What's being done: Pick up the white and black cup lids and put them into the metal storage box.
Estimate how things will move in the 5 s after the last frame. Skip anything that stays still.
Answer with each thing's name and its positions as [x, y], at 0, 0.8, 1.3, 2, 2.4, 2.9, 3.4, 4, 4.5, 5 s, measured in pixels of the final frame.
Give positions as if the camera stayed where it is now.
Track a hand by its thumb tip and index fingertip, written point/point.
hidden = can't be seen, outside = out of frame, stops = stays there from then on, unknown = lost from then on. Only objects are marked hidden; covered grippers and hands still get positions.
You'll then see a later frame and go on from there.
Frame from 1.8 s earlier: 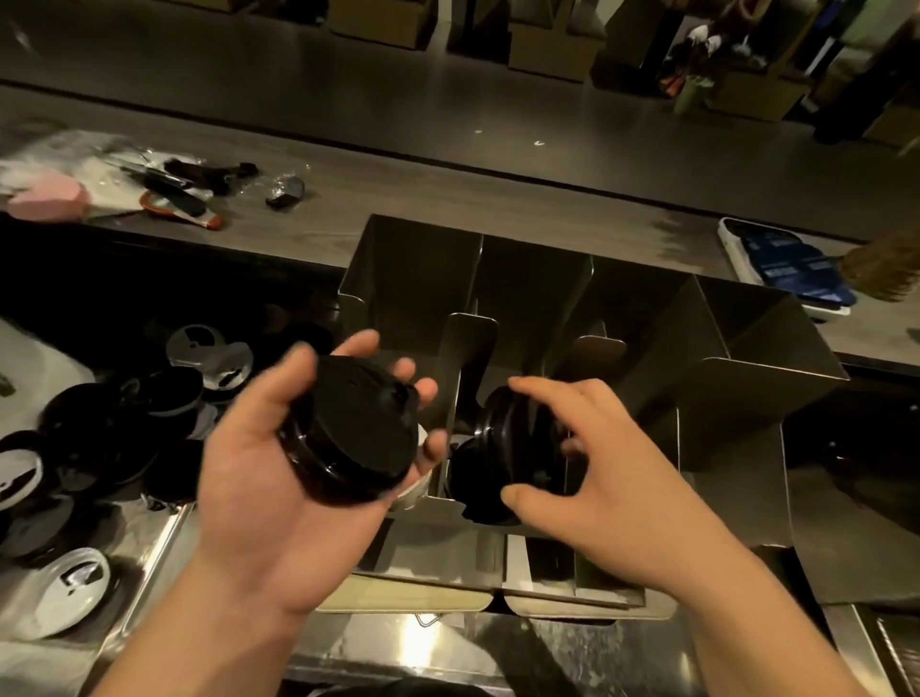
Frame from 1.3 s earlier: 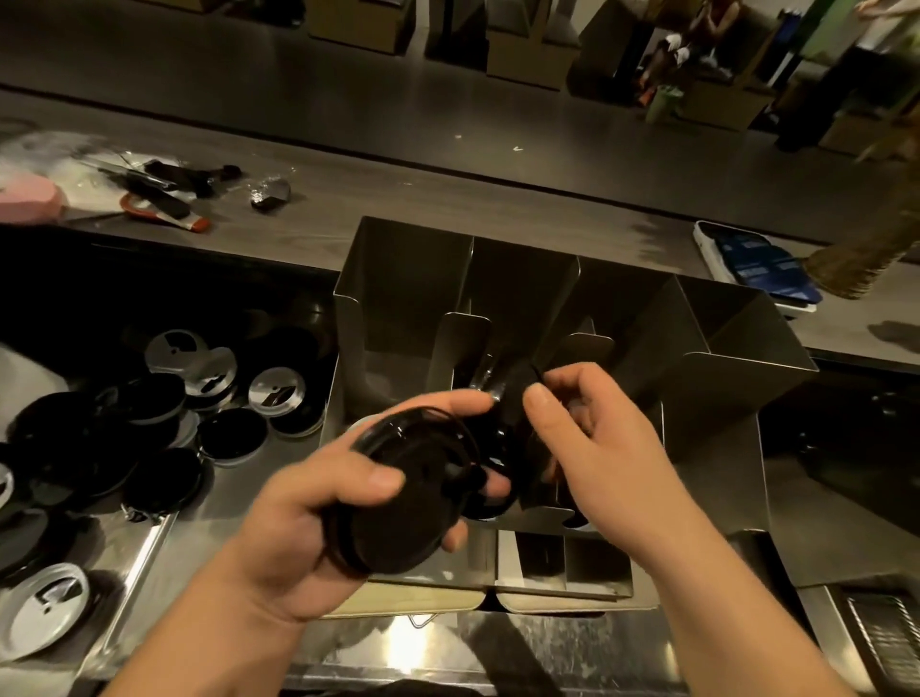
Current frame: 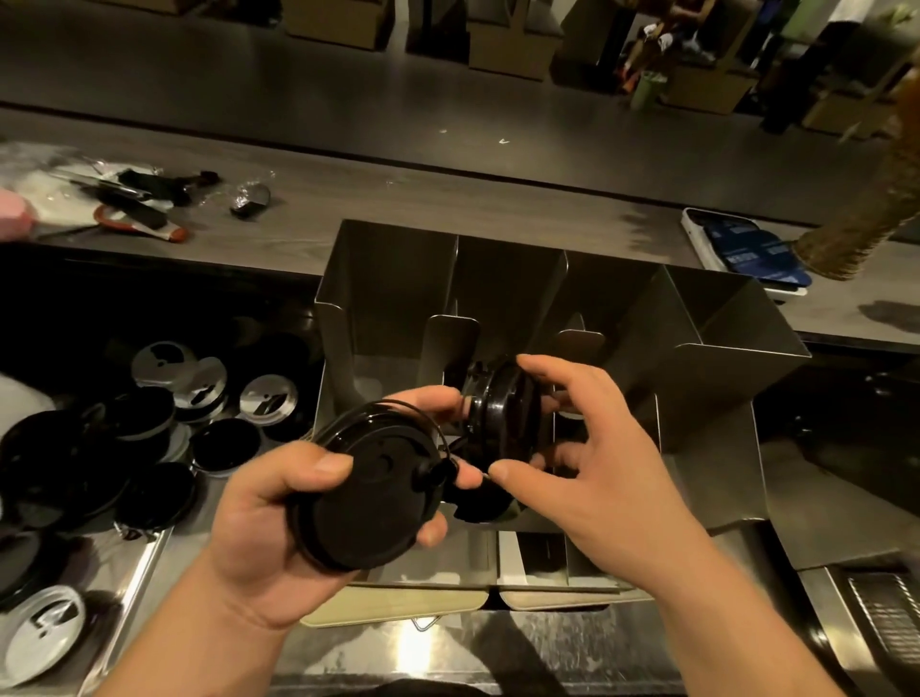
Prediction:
black cup lid with stopper: [503, 414] [472, 472] [454, 470] [476, 482] [476, 482] [476, 482] [476, 482] hidden hidden hidden
black cup lid with stopper: [374, 486] [321, 461] [330, 450] [373, 454] [447, 461] [481, 457] [560, 394] [467, 470] [463, 471] [484, 477]
black flip-tab cup lid: hidden hidden hidden hidden [423, 463] [363, 454] [371, 480] [323, 465] [330, 461] [361, 446]
left hand: [381, 449]/[460, 414] [312, 435]/[370, 383] [327, 425]/[381, 380] [329, 382]/[413, 358] [488, 568]/[469, 373] [280, 380]/[384, 358] [287, 383]/[408, 387] [295, 399]/[357, 390] [311, 400]/[370, 381] [300, 366]/[395, 357]
right hand: [494, 474]/[513, 366] [454, 492]/[467, 422] [466, 483]/[473, 446] [486, 418]/[482, 406] [442, 482]/[438, 443] [492, 503]/[471, 425] [546, 466]/[563, 364] [479, 492]/[476, 435] [475, 471]/[460, 433] [468, 478]/[452, 444]

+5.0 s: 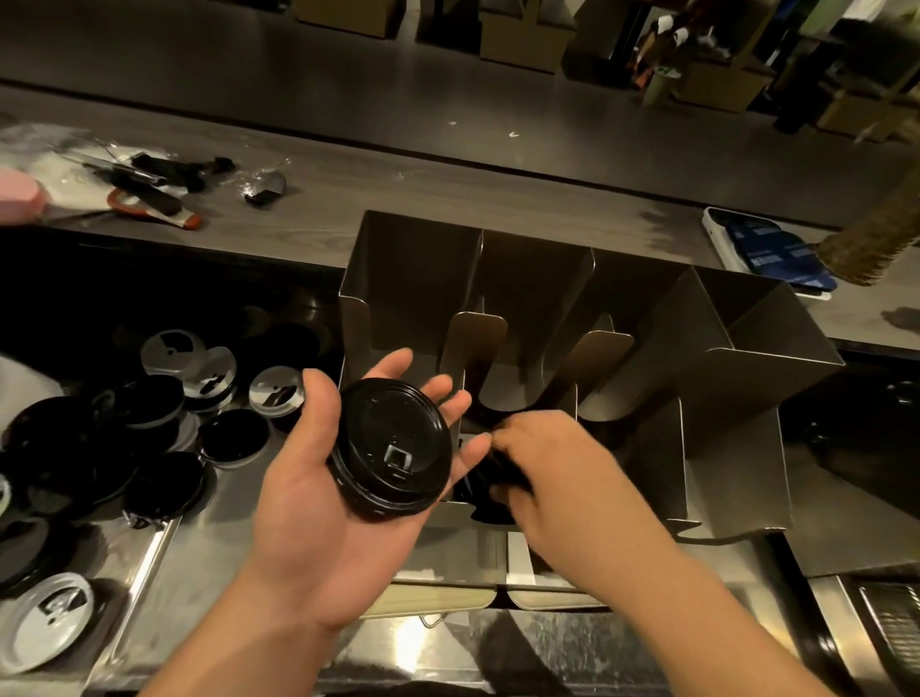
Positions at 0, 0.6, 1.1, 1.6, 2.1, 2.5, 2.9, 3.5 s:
black flip-tab cup lid: [390, 447] [612, 455] [589, 466] [575, 474] [579, 489] hidden hidden hidden
nested black cup lids: [164, 486] [164, 486] [164, 486] [164, 486] [164, 486] [164, 486] [159, 488] [97, 468]
white cup lid: [43, 622] [43, 622] [43, 622] [43, 622] [43, 622] [43, 622] [76, 597] outside
left hand: [331, 363]/[421, 354] [668, 527]/[603, 375] [555, 429]/[568, 423] [533, 433]/[549, 431] [341, 462]/[343, 461] [130, 551]/[121, 532] [118, 595]/[58, 596] outside/[6, 517]
right hand: [489, 479]/[473, 444] [626, 479]/[617, 407] [589, 492]/[593, 432] [587, 512]/[567, 434] [549, 387]/[534, 354] [161, 536]/[152, 537] [183, 509]/[175, 486] [107, 482]/[95, 481]

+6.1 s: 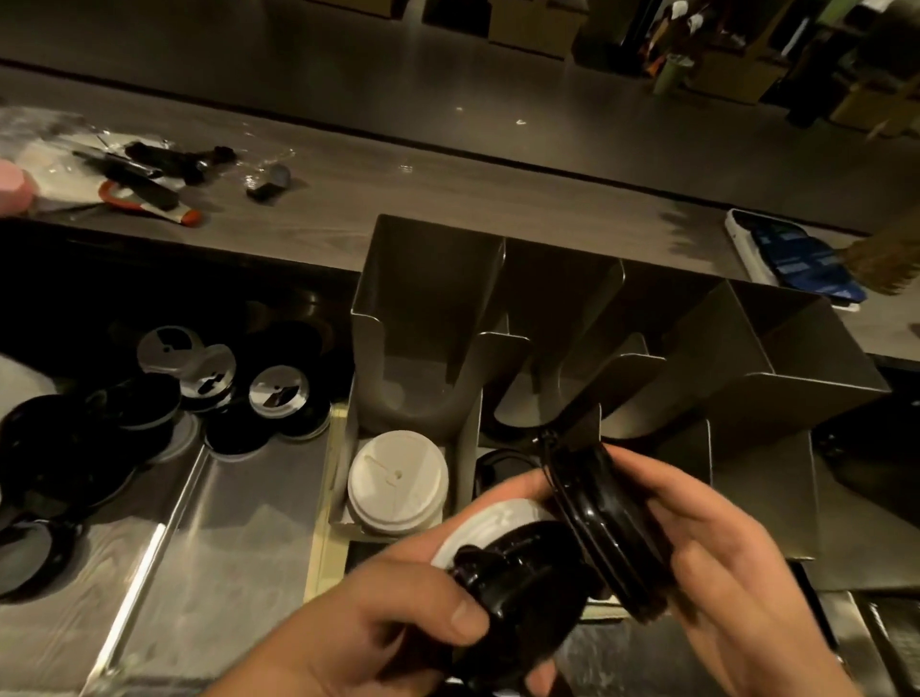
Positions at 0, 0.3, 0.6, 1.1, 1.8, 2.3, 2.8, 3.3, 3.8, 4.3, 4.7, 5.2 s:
nested black cup lids: [607, 529] [589, 496] [593, 476] [526, 476] [488, 487] [504, 495] hidden hidden hidden hidden hidden hidden
white cup lid: hidden [489, 500] [484, 484] [384, 437] [364, 441] [364, 501] [458, 512] [370, 485] [364, 498] [371, 497] [387, 514] [369, 470]
black cup lid with stopper: hidden [519, 571] [514, 553] [419, 434] [399, 442] [427, 471] [519, 509] [524, 483] [491, 480] [506, 495] stops
right hand: [686, 571]/[598, 452] [610, 581]/[609, 431] [614, 552]/[603, 417] [509, 518]/[527, 406] [495, 511]/[489, 445] [509, 474]/[501, 455] [496, 567]/[524, 418] [501, 501]/[522, 394] [497, 498]/[505, 443] [480, 495]/[476, 461] [393, 543]/[404, 476] [368, 509]/[358, 426]

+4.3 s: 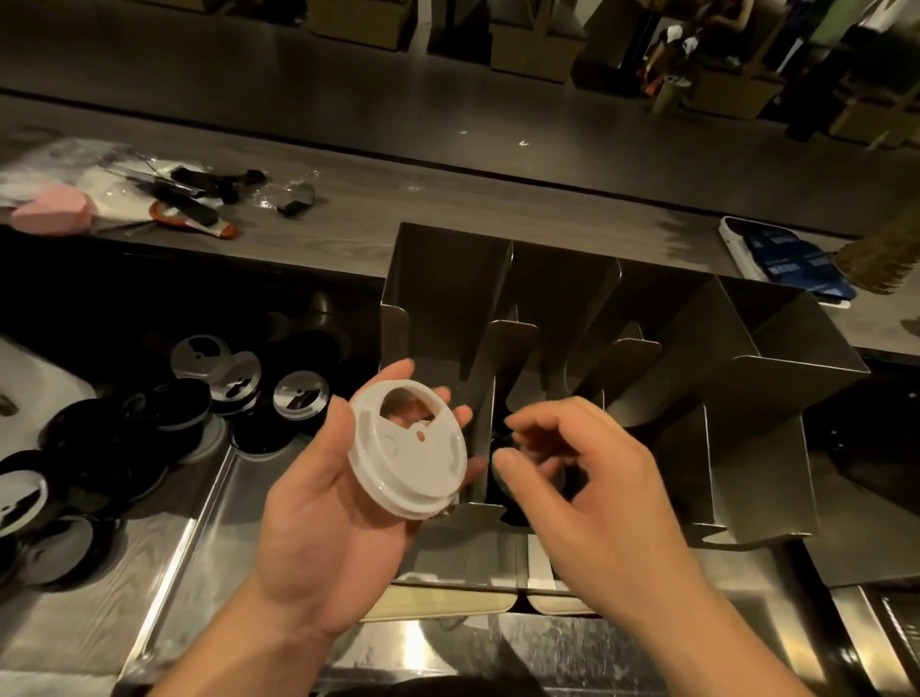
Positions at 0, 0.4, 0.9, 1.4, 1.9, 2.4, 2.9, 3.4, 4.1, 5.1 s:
white cup lid: [407, 447] [422, 457] [399, 439] [390, 463] [398, 464] [414, 456] [414, 456] [414, 456] [414, 456] hidden
black cup lid with stopper: [262, 430] [262, 430] [262, 430] [262, 430] [262, 430] [262, 430] [264, 436] [257, 498] [247, 489] [255, 426]
white cup lid: hidden hidden hidden hidden hidden hidden hidden hidden [295, 493] [409, 452]
left hand: [357, 407]/[419, 369] [482, 532]/[426, 392] [331, 476]/[331, 409] [356, 492]/[353, 434] [331, 494]/[330, 437] [264, 479]/[266, 447] [288, 476]/[267, 448] [280, 524]/[258, 469] [233, 500]/[308, 376] [264, 414]/[233, 340]
right hand: [497, 453]/[493, 427] [427, 482]/[432, 438] [397, 476]/[388, 404] [395, 480]/[383, 432] [398, 480]/[381, 425] [320, 424]/[320, 426] [309, 475]/[310, 475] [308, 478]/[307, 477] [271, 615]/[274, 401] [409, 492]/[392, 362]

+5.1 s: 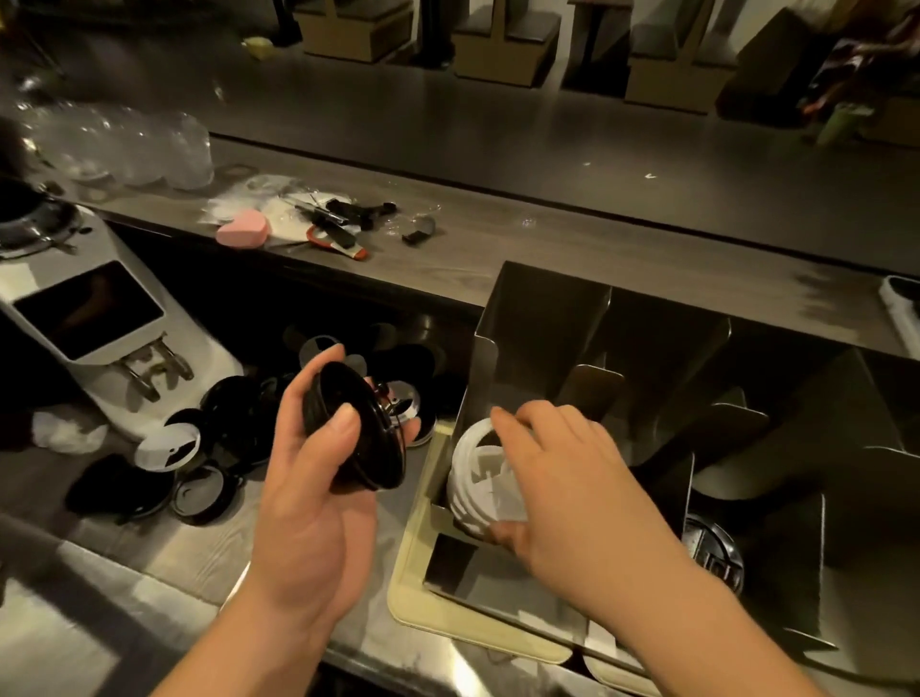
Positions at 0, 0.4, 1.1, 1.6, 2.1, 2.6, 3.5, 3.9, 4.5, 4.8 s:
black cup lid with stopper: [358, 425] [354, 393] [478, 431] [642, 517] [617, 557] [656, 481] [577, 518] [574, 518] [612, 526] [612, 526]
white cup lid: [482, 474] [465, 484] [505, 493] stops
left hand: [368, 419]/[353, 351] [358, 376]/[364, 329] [533, 472]/[504, 363] [632, 523]/[645, 453] [659, 577]/[632, 478] [551, 449]/[562, 445] [547, 463]/[556, 458] [542, 470]/[551, 470] [308, 467]/[310, 454] [230, 478]/[213, 451]
right hand: [476, 512]/[478, 389] [495, 500]/[470, 435] [479, 566]/[534, 408] [625, 583]/[656, 475] [614, 634]/[615, 518] [626, 527]/[663, 457] [572, 522]/[595, 469] [566, 524]/[594, 472] [272, 501]/[272, 494] [287, 459]/[289, 452]

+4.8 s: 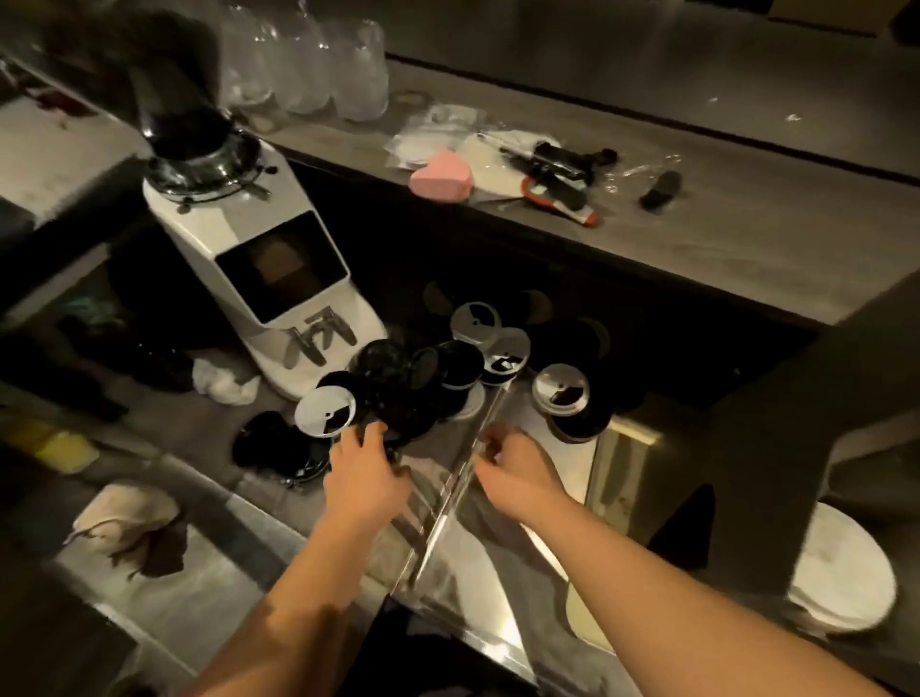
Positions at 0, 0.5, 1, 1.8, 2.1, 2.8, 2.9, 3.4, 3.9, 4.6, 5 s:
black flip-tab cup lid: [457, 364] [437, 380] [480, 347] outside outside outside outside outside outside stops
black flip-tab cup lid: hidden hidden hidden [794, 574] outside outside outside outside outside outside outside
translucent white cup lid: hidden hidden [446, 370] hidden hidden outside outside outside outside outside outside
left hand: [405, 461]/[383, 428] [398, 484]/[385, 462] [442, 400]/[401, 356] outside/[827, 426] outside outside outside outside unknown
right hand: [477, 455]/[475, 445] [451, 389]/[435, 361] [472, 384]/[477, 361] outside outside outside outside outside outside outside unknown

